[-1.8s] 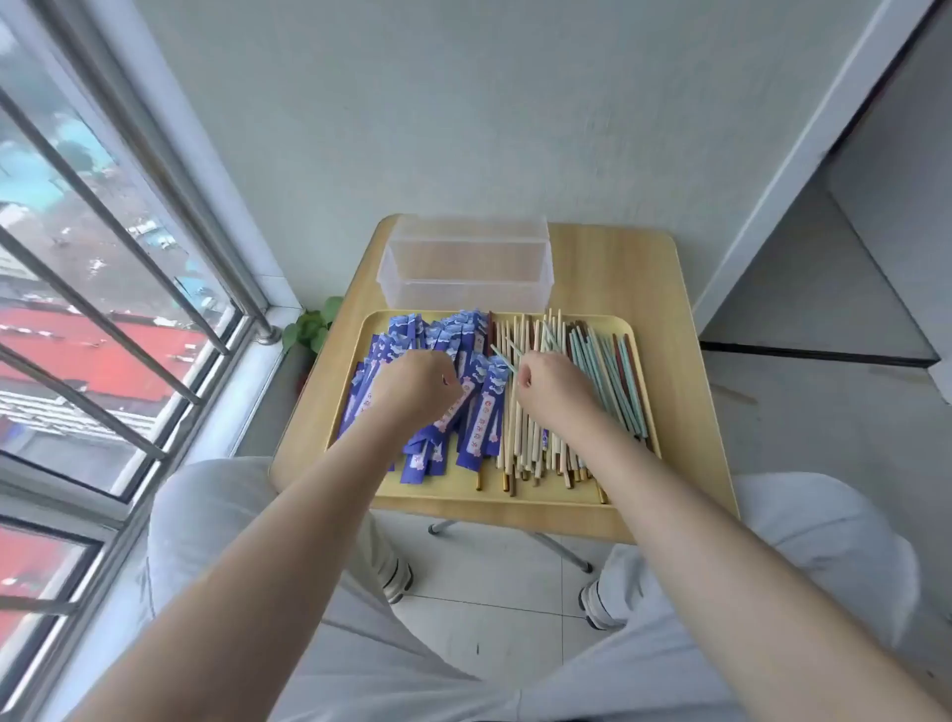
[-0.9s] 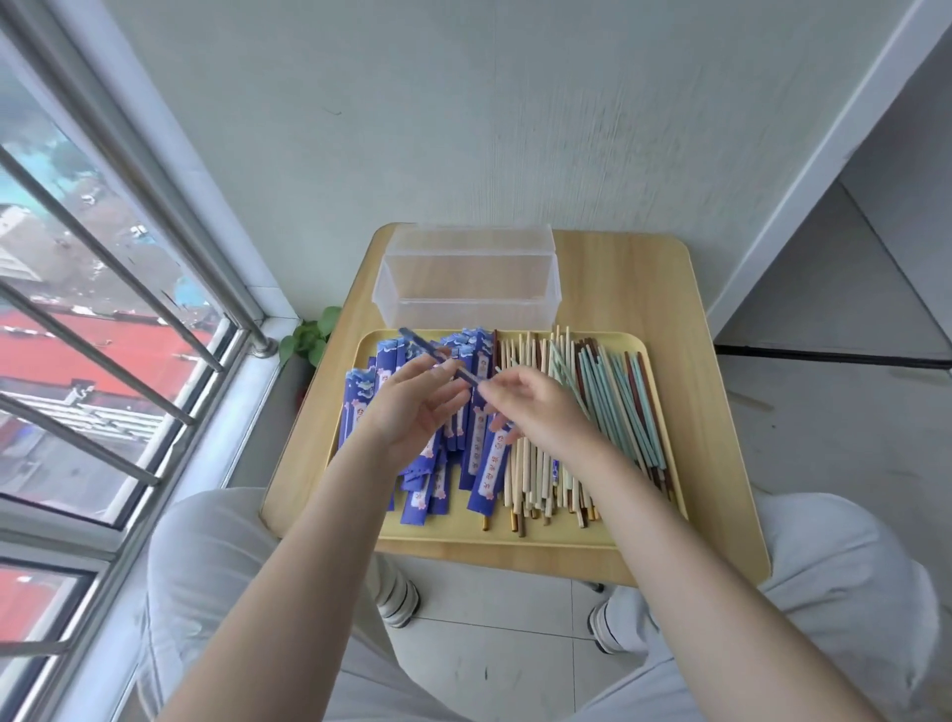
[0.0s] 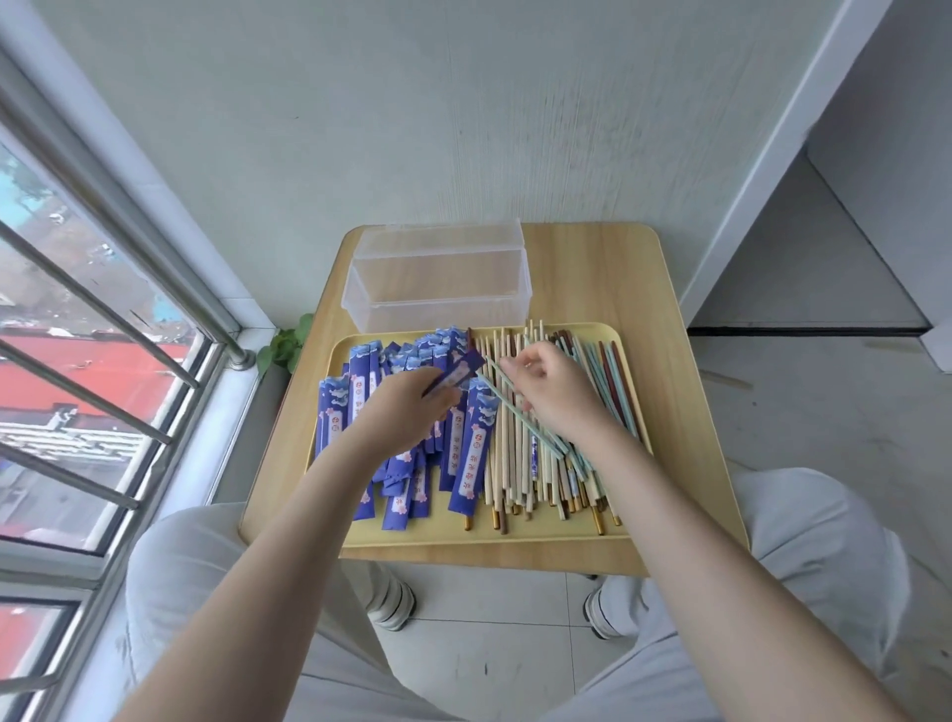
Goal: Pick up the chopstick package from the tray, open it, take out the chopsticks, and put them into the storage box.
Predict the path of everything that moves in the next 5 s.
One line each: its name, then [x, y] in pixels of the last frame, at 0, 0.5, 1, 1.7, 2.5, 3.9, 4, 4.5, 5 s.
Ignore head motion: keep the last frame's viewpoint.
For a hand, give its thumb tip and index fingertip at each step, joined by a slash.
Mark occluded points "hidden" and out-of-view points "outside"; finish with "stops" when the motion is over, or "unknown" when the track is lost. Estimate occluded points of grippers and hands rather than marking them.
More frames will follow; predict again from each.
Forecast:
blue paper chopstick sleeve: [443, 383] [430, 403] [421, 369] [441, 389] [420, 397] [431, 473] [431, 473] [431, 470] [453, 456]
mint green chopstick: [521, 417] [503, 385] [495, 376] [507, 354] [503, 374] hidden hidden hidden hidden
mint green chopstick: hidden hidden hidden hidden [541, 423] [515, 370] [519, 364] [529, 356] [499, 374]
left hand: [453, 386]/[443, 406] [433, 364]/[464, 390] [393, 346]/[417, 350] [461, 391]/[455, 392] [445, 386]/[437, 373] [453, 419]/[471, 439] [450, 416]/[469, 437] [455, 416]/[477, 444] [476, 400]/[500, 425]
right hand: [502, 360]/[510, 367] [506, 389]/[513, 390] [458, 380]/[467, 393] [494, 356]/[486, 395] [517, 363]/[507, 365] [520, 369]/[523, 374] [524, 362]/[525, 360] [559, 321]/[544, 337] [496, 354]/[513, 339]

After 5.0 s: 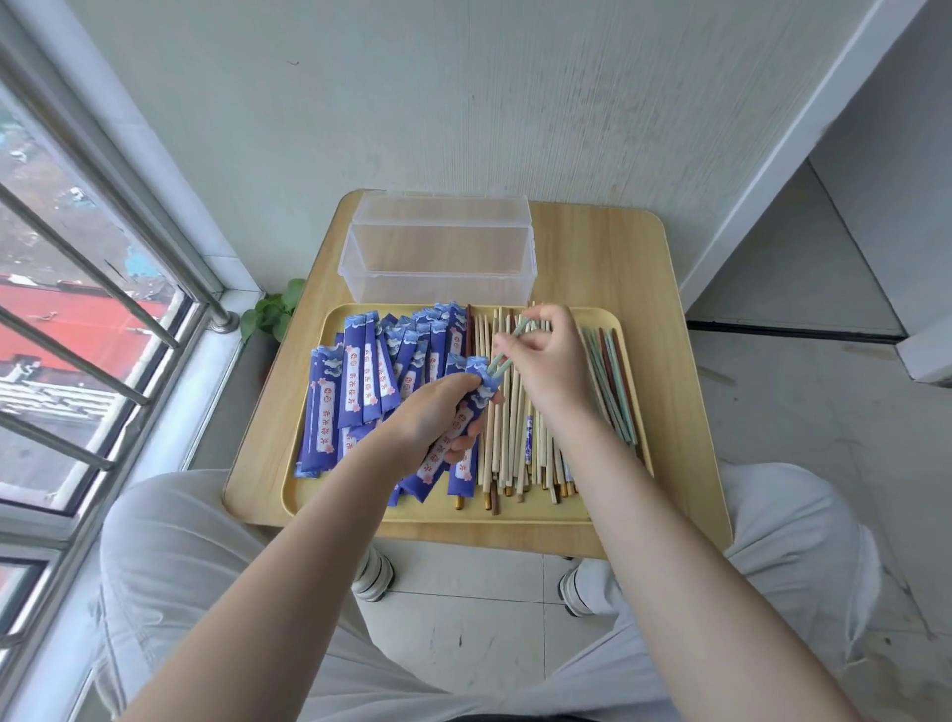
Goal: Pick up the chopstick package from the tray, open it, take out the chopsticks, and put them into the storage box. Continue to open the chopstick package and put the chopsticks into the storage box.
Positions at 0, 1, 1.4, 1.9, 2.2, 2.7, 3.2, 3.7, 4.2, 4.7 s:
blue paper chopstick sleeve: [448, 435] [444, 294] [467, 293] stops
blue paper chopstick sleeve: hidden hidden hidden [438, 388] [459, 383] [470, 394] [473, 414] [460, 427] [458, 442] [457, 452]
mint green chopstick: hidden hidden hidden hidden hidden [557, 381] [552, 386] [549, 353] [564, 328] [552, 349]
left hand: [477, 379]/[499, 406] [398, 301]/[402, 307] [381, 359]/[367, 358] [407, 369]/[388, 369] [449, 336]/[448, 358] [468, 351]/[495, 383] [480, 357]/[494, 392] [472, 363]/[497, 389] [480, 381]/[509, 409] [488, 393]/[513, 424]
right hand: [500, 334]/[518, 319] [477, 261]/[461, 268] [432, 345]/[446, 357] [438, 362]/[452, 384] [462, 351]/[458, 367] [552, 384]/[574, 381] [539, 389]/[559, 403] [555, 345]/[546, 359] [610, 292]/[586, 302] [585, 307]/[566, 324]

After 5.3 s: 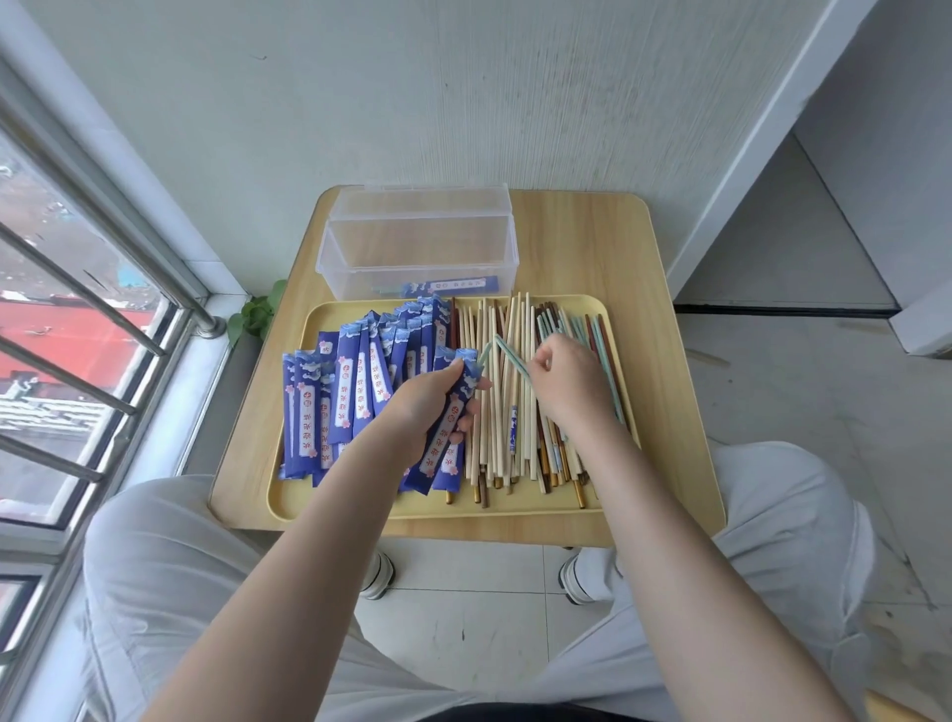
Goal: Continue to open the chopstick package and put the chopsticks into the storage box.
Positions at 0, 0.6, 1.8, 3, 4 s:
blue paper chopstick sleeve: [443, 424] [442, 432] [435, 445] [445, 416] [425, 268]
mint green chopstick: [535, 380] [528, 387] [546, 324] [483, 347] hidden
left hand: [460, 363]/[490, 390] [454, 372]/[482, 398] [462, 384]/[485, 411] [468, 357]/[496, 379] [397, 290]/[390, 258]
right hand: [537, 356]/[539, 363] [522, 378]/[541, 400] [571, 297]/[553, 295] [492, 340]/[487, 335] [496, 233]/[494, 230]

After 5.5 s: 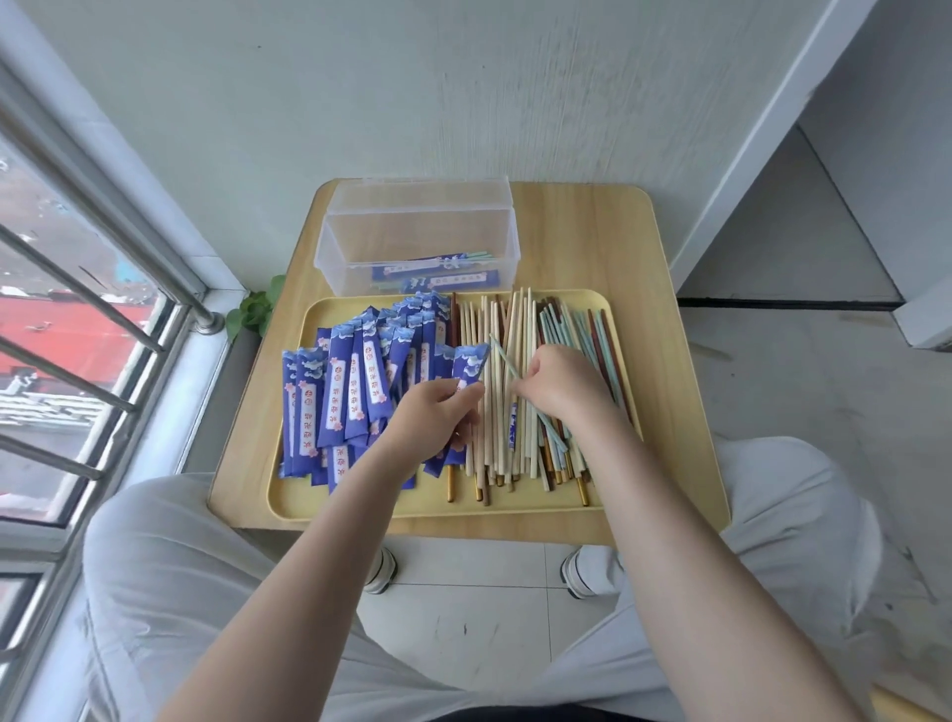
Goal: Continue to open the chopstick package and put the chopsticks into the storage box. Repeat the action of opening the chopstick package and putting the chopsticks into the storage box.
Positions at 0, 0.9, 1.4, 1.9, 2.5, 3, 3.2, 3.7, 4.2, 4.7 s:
mint green chopstick: [525, 387] [547, 311] [542, 355] [519, 378] [492, 369] [490, 385] [490, 384] [475, 369] [472, 379] [499, 386]
mint green chopstick: hidden hidden hidden hidden hidden hidden [568, 366] [533, 335] [544, 353] [521, 372]
left hand: [479, 385]/[472, 423] [475, 389]/[461, 370] [475, 404]/[462, 377] [487, 410]/[472, 385] [486, 391]/[473, 369] [482, 400]/[470, 382] [482, 400]/[470, 382] [469, 397]/[452, 370] [457, 405]/[449, 375] [485, 407]/[476, 372]
right hand: [516, 382]/[533, 388] [530, 321]/[527, 304] [564, 331]/[544, 348] [523, 361]/[535, 347] [566, 372]/[581, 366] [563, 376]/[580, 374] [564, 378]/[575, 377] [548, 341]/[546, 332] [582, 328]/[561, 340] [530, 351]/[561, 328]

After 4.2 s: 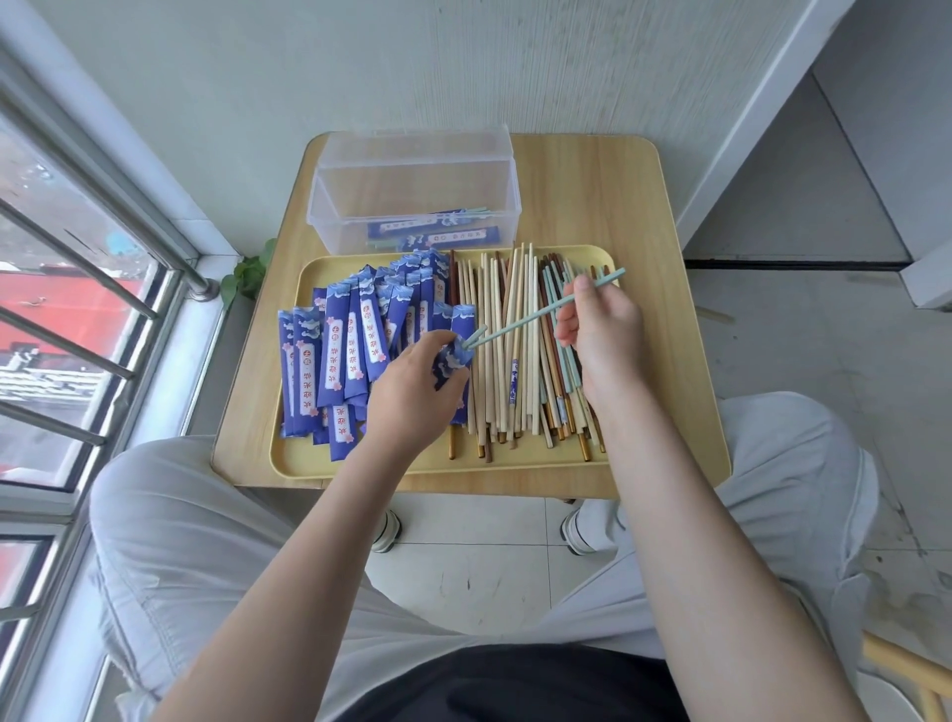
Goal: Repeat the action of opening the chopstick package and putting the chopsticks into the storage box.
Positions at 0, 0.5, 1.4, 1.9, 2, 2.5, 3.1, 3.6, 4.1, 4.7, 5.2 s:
blue paper chopstick sleeve: [443, 365] [460, 372] [436, 227] [423, 203] [422, 208] [408, 224] [398, 225] stops
blue paper chopstick sleeve: hidden hidden hidden hidden hidden hidden hidden hidden [401, 325] [436, 312] [474, 346]
mint green chopstick: [473, 336] [500, 343] hidden hidden hidden hidden hidden hidden hidden hidden hidden
mint green chopstick: [547, 308] [523, 328] hidden hidden hidden hidden hidden hidden hidden hidden hidden
left hand: [458, 363]/[450, 334] [487, 364]/[477, 329] [467, 224]/[460, 188] [376, 212]/[380, 215] [376, 210]/[383, 218] [365, 212]/[374, 206] [322, 226]/[327, 211] [349, 255]/[351, 267] [382, 327]/[350, 333] [421, 328]/[411, 330] [491, 332]/[483, 342]
right hand: [586, 282]/[564, 295] [532, 307]/[564, 282] [481, 211]/[483, 212] [480, 168]/[478, 172] [464, 175]/[464, 186] [444, 188]/[473, 206] [454, 196]/[460, 203] [439, 193]/[441, 214] [416, 311]/[426, 330] [432, 255]/[453, 287] [543, 303]/[552, 321]

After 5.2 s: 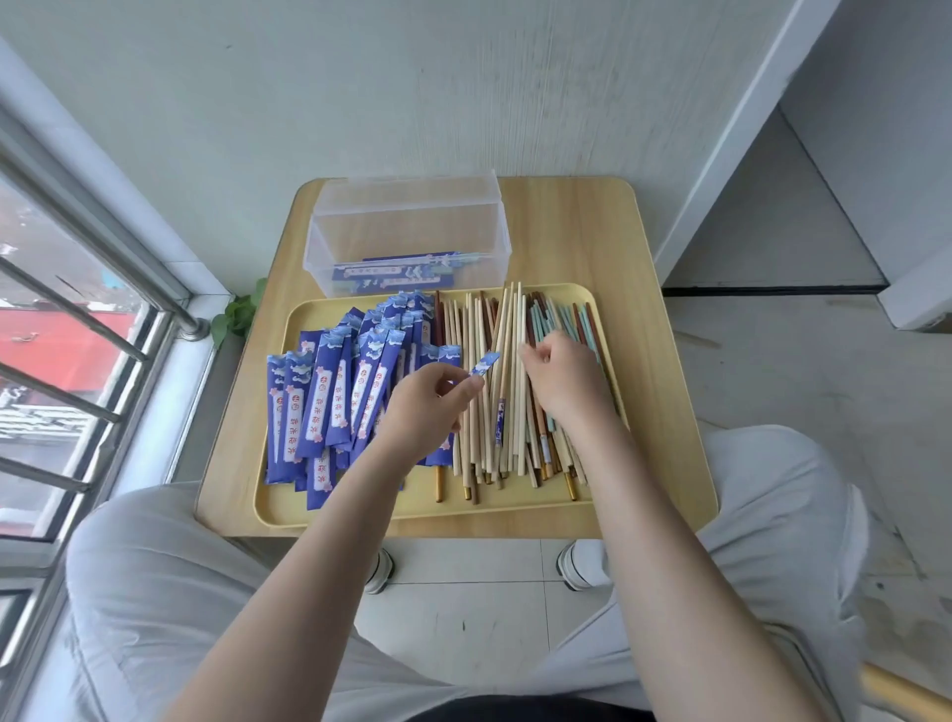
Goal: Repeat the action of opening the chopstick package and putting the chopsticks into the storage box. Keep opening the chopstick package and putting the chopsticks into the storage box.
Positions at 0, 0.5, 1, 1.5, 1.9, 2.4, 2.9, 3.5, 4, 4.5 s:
blue paper chopstick sleeve: [458, 387] [457, 393] [444, 380] [413, 367] [380, 350] [470, 382] [466, 396] [458, 395] [448, 392] [443, 387]
mint green chopstick: hidden hidden [556, 362] [526, 301] [494, 349] [521, 378] [496, 361] [479, 354] [470, 348] hidden
mint green chopstick: hidden hidden hidden hidden hidden hidden hidden [570, 367] [570, 336] [551, 317]
left hand: [474, 373]/[467, 382] [476, 386]/[464, 386] [462, 371]/[451, 366] [422, 369]/[415, 351] [384, 359]/[378, 344] [478, 385]/[475, 371] [485, 387]/[483, 396] [472, 382]/[473, 393] [466, 377]/[459, 380] [467, 380]/[456, 356]
right hand: [525, 343]/[535, 360] [553, 375]/[563, 360] [550, 356]/[558, 367] [542, 318]/[544, 305] [523, 353]/[523, 341] [500, 346]/[501, 352] [577, 343]/[575, 357] [564, 383]/[574, 376] [581, 336]/[579, 339] [615, 269]/[587, 291]

